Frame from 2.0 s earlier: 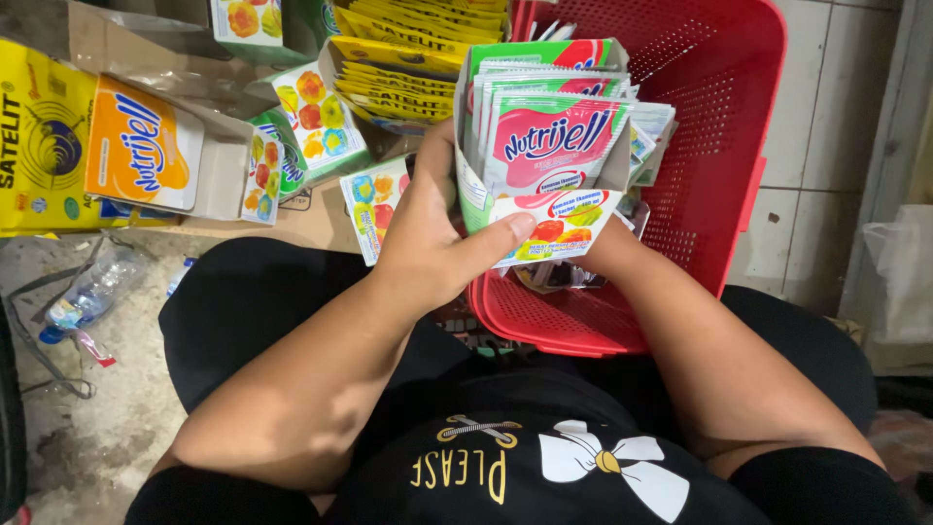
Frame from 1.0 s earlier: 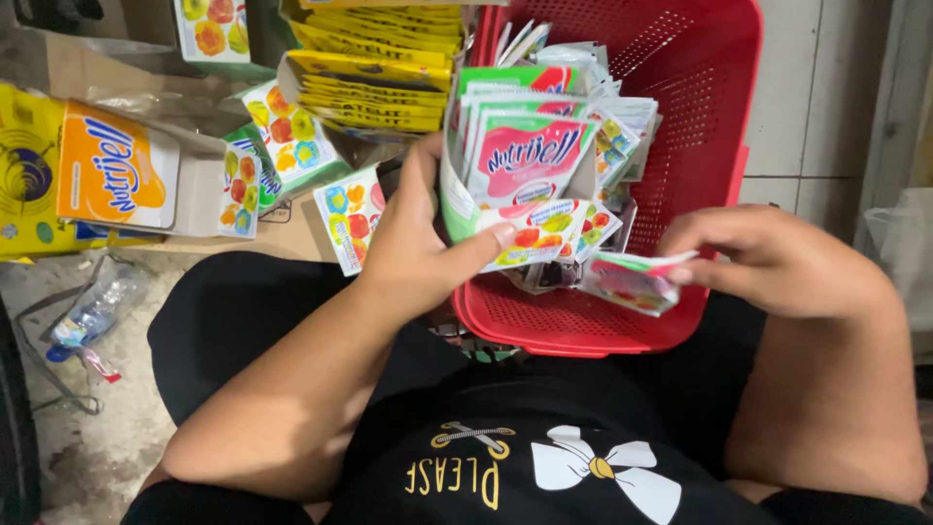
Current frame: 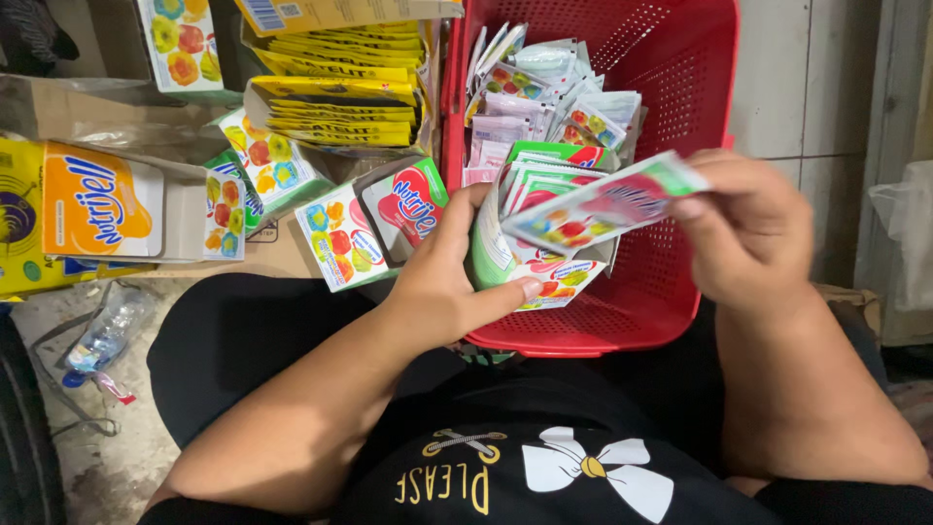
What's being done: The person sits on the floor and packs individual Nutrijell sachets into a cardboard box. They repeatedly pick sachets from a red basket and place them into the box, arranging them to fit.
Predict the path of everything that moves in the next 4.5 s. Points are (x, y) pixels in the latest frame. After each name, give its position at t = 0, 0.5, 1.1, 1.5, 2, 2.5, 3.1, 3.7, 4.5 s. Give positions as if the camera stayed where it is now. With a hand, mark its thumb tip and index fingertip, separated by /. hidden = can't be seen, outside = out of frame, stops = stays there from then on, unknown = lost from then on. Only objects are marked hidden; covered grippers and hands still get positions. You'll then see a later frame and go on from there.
green and white Nutrijell cardboard box: (539, 241) (531, 219) (485, 192) (460, 176) (489, 196) (506, 219) (456, 172) (544, 257) (527, 237)
pink and green Nutrijell sachet: (604, 204) (542, 208) (496, 171) (474, 154) (500, 177) (514, 182) hidden hidden hidden
pink and green Nutrijell sachet: hidden hidden hidden (588, 140) (639, 98) (555, 194) (476, 165) (559, 242) hidden
pink and green Nutrijell sachet: hidden hidden hidden hidden hidden hidden (593, 141) (631, 82) (564, 189)
left hand: (537, 291)/(503, 189) (515, 273)/(485, 175) (473, 250)/(427, 144) (459, 233)/(409, 132) (483, 245)/(442, 164) (500, 266)/(460, 171) (456, 238)/(405, 144) (525, 299)/(504, 214) (519, 271)/(486, 186)
right hand: (682, 202)/(686, 186) (613, 192)/(620, 138) (512, 236)/(523, 178) (564, 191)/(567, 189) (707, 76)/(717, 64) (639, 153)/(648, 141) (556, 220)/(550, 206) (701, 96)/(727, 96) (633, 178)/(633, 142)

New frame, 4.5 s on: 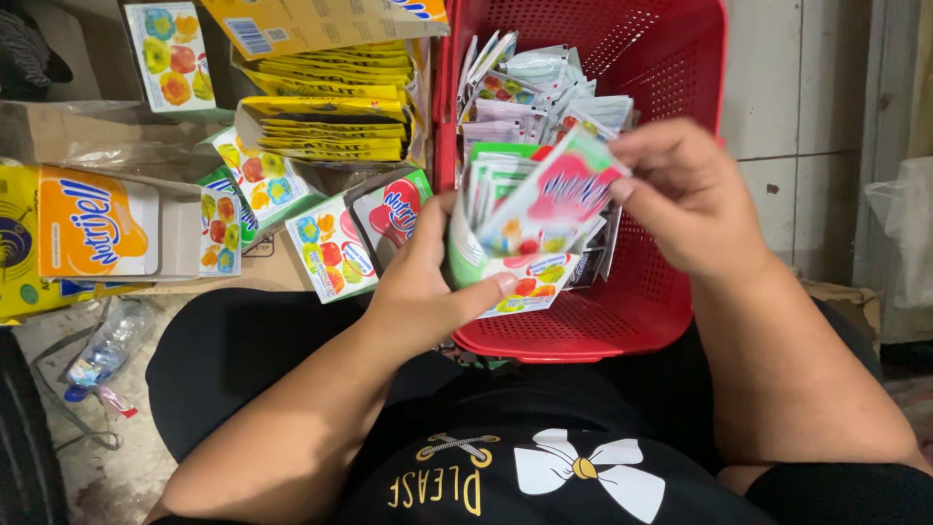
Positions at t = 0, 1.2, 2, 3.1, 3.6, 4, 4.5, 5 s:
green and white Nutrijell cardboard box: (518, 245) (425, 186) stops
pink and green Nutrijell sachet: (554, 197) (428, 169) stops
left hand: (510, 279)/(476, 196) (418, 253)/(377, 149) (422, 257)/(378, 150) (422, 254)/(381, 153) (425, 253)/(384, 155) (423, 256)/(382, 151) (426, 254)/(386, 161) (424, 253)/(384, 159)
right hand: (620, 185)/(618, 149) (609, 158)/(606, 144) (566, 225)/(570, 193) (571, 264)/(558, 217) (595, 226)/(596, 182) (582, 214)/(587, 190) (555, 279)/(548, 248) (581, 224)/(574, 204)

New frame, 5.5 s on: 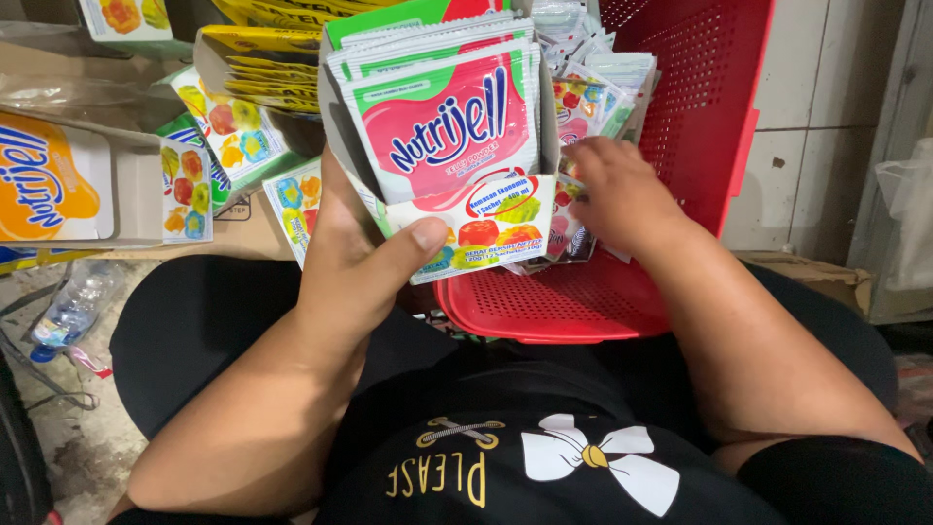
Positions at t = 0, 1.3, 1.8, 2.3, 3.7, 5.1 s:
green and white Nutrijell cardboard box: (442, 149) (503, 205) (509, 196) (513, 195) (497, 169) (487, 182)
pink and green Nutrijell sachet: (448, 131) (522, 188) hidden hidden hidden hidden
pink and green Nutrijell sachet: (571, 222) (684, 127) (551, 177) (561, 214) (519, 175) (508, 179)
pink and green Nutrijell sachet: hidden hidden hidden hidden (591, 126) (764, 0)
left hand: (439, 226)/(388, 111) (499, 256)/(459, 153) (500, 254)/(456, 150) (510, 264)/(463, 144) (488, 239)/(440, 128) (478, 243)/(427, 129)
right hand: (575, 209)/(568, 155) (675, 132)/(687, 112) (580, 185)/(582, 142) (600, 208)/(599, 194) (597, 139)/(596, 106) (723, 80)/(748, 56)

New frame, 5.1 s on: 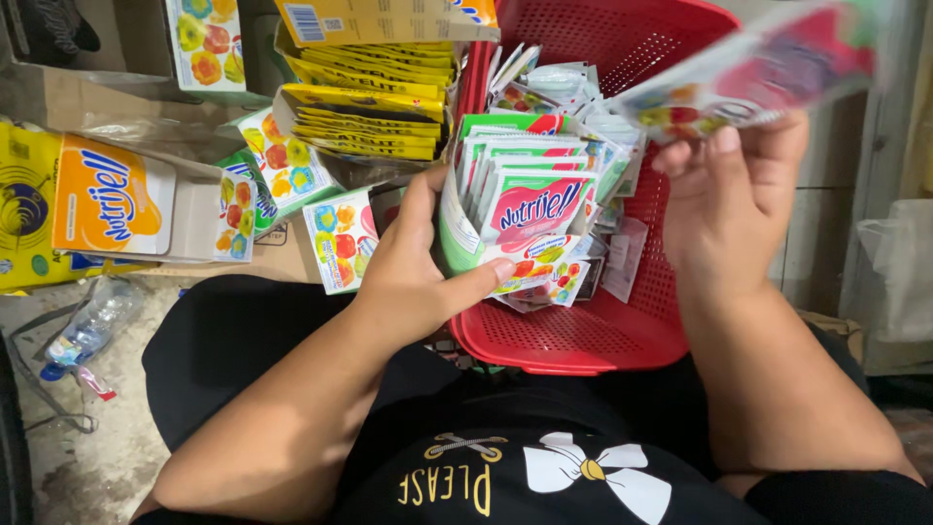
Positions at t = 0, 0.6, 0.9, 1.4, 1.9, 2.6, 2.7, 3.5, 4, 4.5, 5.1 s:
green and white Nutrijell cardboard box: (518, 213) (521, 215) (536, 234) (540, 235) (512, 199) stops
pink and green Nutrijell sachet: (751, 73) (562, 198) (567, 231) (570, 239) (528, 193) stops
left hand: (508, 266)/(467, 168) (507, 266)/(462, 176) (524, 293)/(494, 188) (527, 293)/(500, 191) (501, 263)/(459, 159) (498, 264)/(459, 164) (497, 263)/(460, 166) (494, 262)/(455, 161) (496, 264)/(457, 163) (499, 261)/(457, 167) (505, 262)/(458, 167)
right hand: (719, 135)/(739, 116) (585, 238)/(584, 218) (612, 207)/(614, 201) (600, 230)/(610, 226) (615, 186)/(617, 155) (617, 239)/(621, 229) (609, 246)/(616, 227) (611, 243)/(613, 228) (618, 251)/(600, 247) (616, 242)/(609, 233) (618, 256)/(617, 245)

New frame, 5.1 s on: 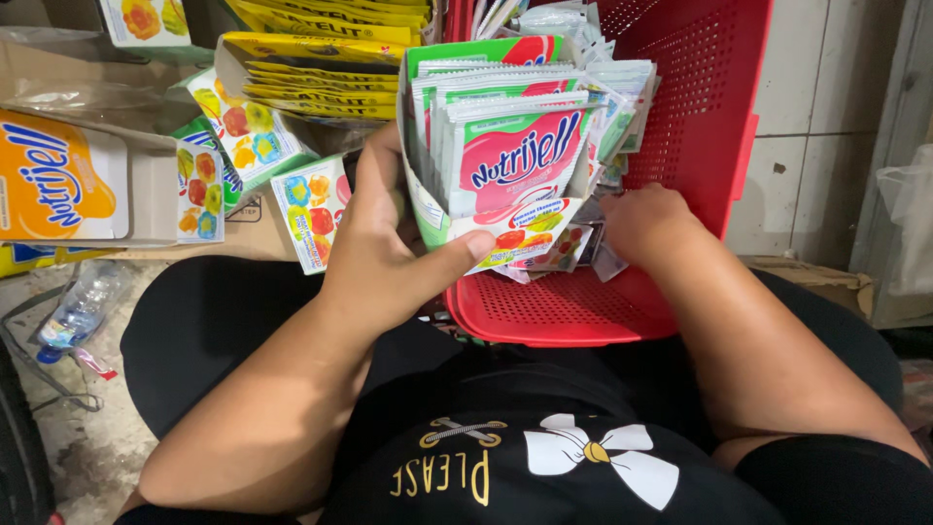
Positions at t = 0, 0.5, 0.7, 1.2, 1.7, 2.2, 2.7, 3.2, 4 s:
green and white Nutrijell cardboard box: (494, 166) (477, 149) (477, 149) (472, 147) (470, 150) (448, 145) (442, 141) (437, 140) (421, 140)
pink and green Nutrijell sachet: (518, 159) (501, 144) (501, 147) (496, 144) (496, 146) (475, 137) (470, 134) (462, 131) (442, 128)
left hand: (488, 240)/(433, 133) (473, 232)/(417, 123) (473, 233)/(415, 122) (466, 236)/(405, 119) (467, 233)/(407, 127) (451, 230)/(388, 114) (450, 224)/(382, 108) (446, 224)/(372, 108) (438, 227)/(364, 113)
right hand: (618, 225)/(617, 214) (596, 218)/(598, 220) (590, 184)/(585, 168) (550, 177)/(548, 152) (509, 225)/(498, 200) (504, 228)/(491, 177) (518, 224)/(517, 186) (543, 204)/(557, 168) (575, 147)/(617, 99)

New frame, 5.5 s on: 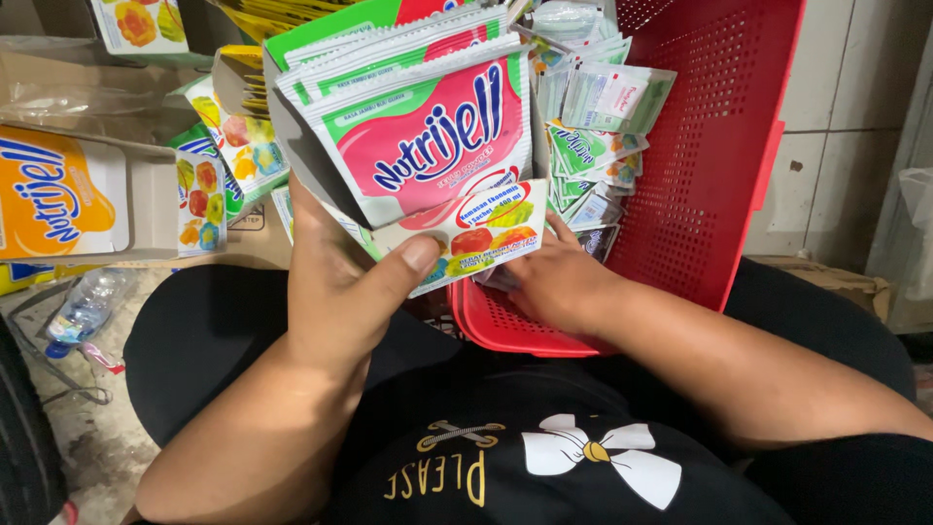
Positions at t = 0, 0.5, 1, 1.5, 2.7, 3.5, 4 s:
green and white Nutrijell cardboard box: (414, 152) (407, 154) (404, 152) (400, 153) (486, 182) (495, 189) (502, 200)
pink and green Nutrijell sachet: (436, 139) (431, 141) (427, 139) (422, 141) (513, 184) (504, 159) hidden
pink and green Nutrijell sachet: hidden hidden (571, 177) (554, 180) (646, 61) (592, 162) (564, 190)
left hand: (431, 243)/(355, 127) (427, 245)/(353, 124) (423, 243)/(348, 122) (423, 244)/(340, 116) (469, 267)/(417, 133) (489, 260)/(438, 145) (496, 273)/(447, 149)
right hand: (517, 303)/(488, 243) (520, 280)/(491, 235) (591, 168)/(608, 141) (549, 175)/(542, 141) (690, 72)/(687, 64) (586, 208)/(568, 168) (595, 215)/(580, 179)

